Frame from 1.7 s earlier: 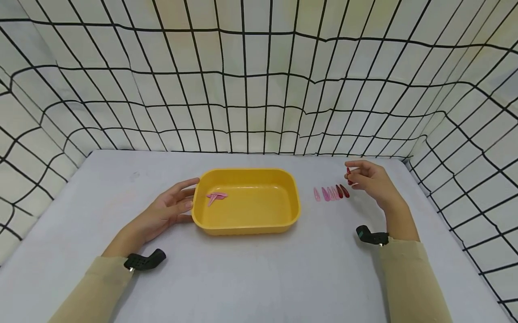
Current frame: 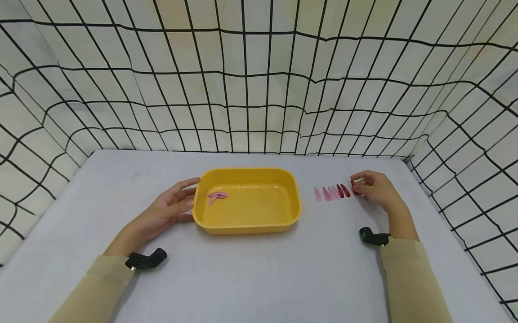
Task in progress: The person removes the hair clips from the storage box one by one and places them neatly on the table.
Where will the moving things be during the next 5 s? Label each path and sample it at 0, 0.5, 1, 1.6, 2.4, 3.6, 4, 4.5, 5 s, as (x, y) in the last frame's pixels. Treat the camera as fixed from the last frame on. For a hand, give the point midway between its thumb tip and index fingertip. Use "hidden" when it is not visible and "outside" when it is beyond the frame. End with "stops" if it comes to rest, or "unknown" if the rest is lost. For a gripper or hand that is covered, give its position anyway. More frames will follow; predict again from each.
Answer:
right hand: (341, 182) (339, 185) (339, 187) (333, 178) (231, 191) (207, 202) (206, 204) (206, 210) (210, 212)

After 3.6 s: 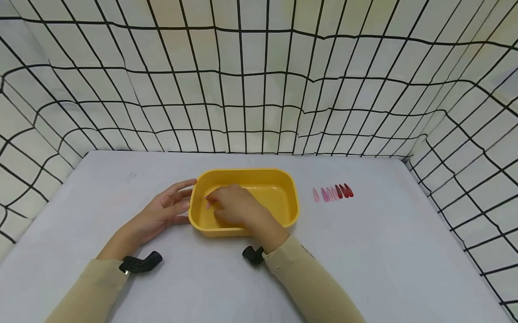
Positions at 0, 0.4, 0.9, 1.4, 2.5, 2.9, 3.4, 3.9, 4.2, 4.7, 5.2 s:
light pink hair clip: hidden hidden hidden hidden (288, 170) (291, 169) (291, 169) (288, 172) (287, 173) (285, 176) (281, 180)
right hand: (203, 203) (202, 206) (202, 212) (206, 214) (274, 168) (278, 167) (278, 166) (275, 170) (273, 172) (270, 174) (268, 180)

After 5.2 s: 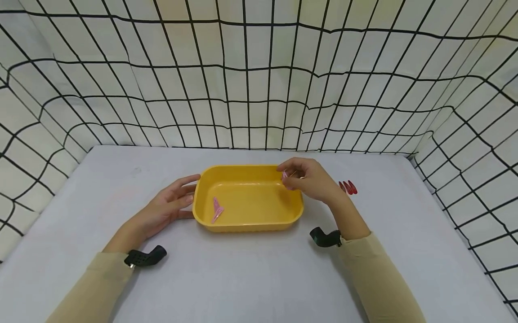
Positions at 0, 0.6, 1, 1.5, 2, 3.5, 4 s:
light pink hair clip: (285, 177) (278, 183) (277, 184) (274, 186) (300, 169) (311, 187) hidden
right hand: (271, 177) (263, 184) (262, 184) (261, 188) (284, 169) (297, 180) (270, 172)

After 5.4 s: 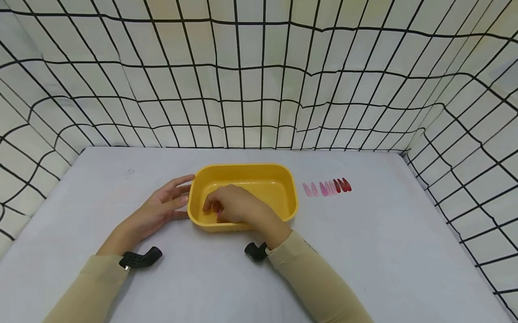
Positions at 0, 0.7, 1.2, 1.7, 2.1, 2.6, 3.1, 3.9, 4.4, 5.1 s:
light pink hair clip: hidden hidden (231, 177) (238, 164) (244, 161) (302, 160) (317, 153) (339, 151) (343, 153) (338, 158)
right hand: (203, 215) (209, 202) (219, 176) (226, 160) (235, 156) (288, 162) (304, 149) (326, 147) (331, 150) (326, 154)

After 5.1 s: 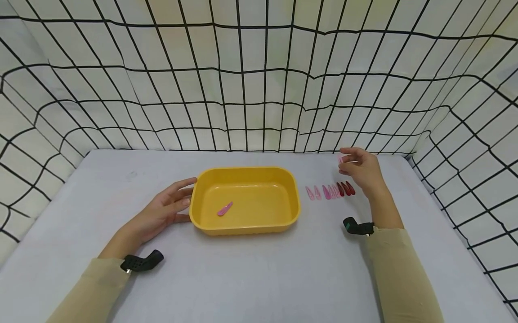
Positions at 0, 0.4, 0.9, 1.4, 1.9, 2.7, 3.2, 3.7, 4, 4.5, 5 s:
light pink hair clip: (342, 161) (338, 162) (335, 163) (322, 155) (321, 159) (351, 177) (357, 185) stops
right hand: (329, 157) (326, 158) (323, 158) (311, 152) (310, 156) (341, 172) (344, 181) (319, 171) (266, 178) (208, 208) (206, 213)

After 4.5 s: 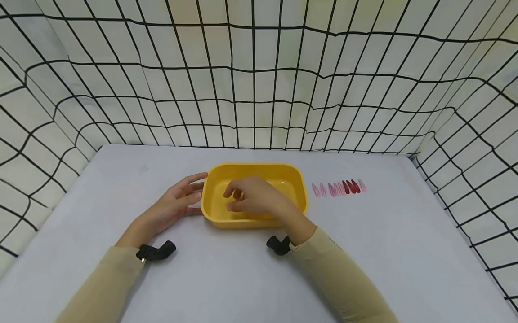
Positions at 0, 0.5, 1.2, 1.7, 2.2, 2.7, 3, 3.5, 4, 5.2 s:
yellow plastic storage box: (254, 196) (254, 196) (254, 196) (254, 196) (254, 196) (254, 196) (255, 196) (254, 190) (250, 183) (248, 183)
bright pink hair clip: (231, 207) hidden hidden hidden (246, 183) (321, 169) (351, 165) (370, 164) (373, 169) (369, 181)
left hand: (196, 184) (197, 185) (195, 185) (196, 185) (195, 183) (204, 189) (208, 189) (204, 181) (199, 175) (193, 177)
right hand: (219, 202) (216, 207) (222, 211) (225, 205) (236, 183) (310, 169) (339, 162) (359, 159) (362, 164) (357, 177)

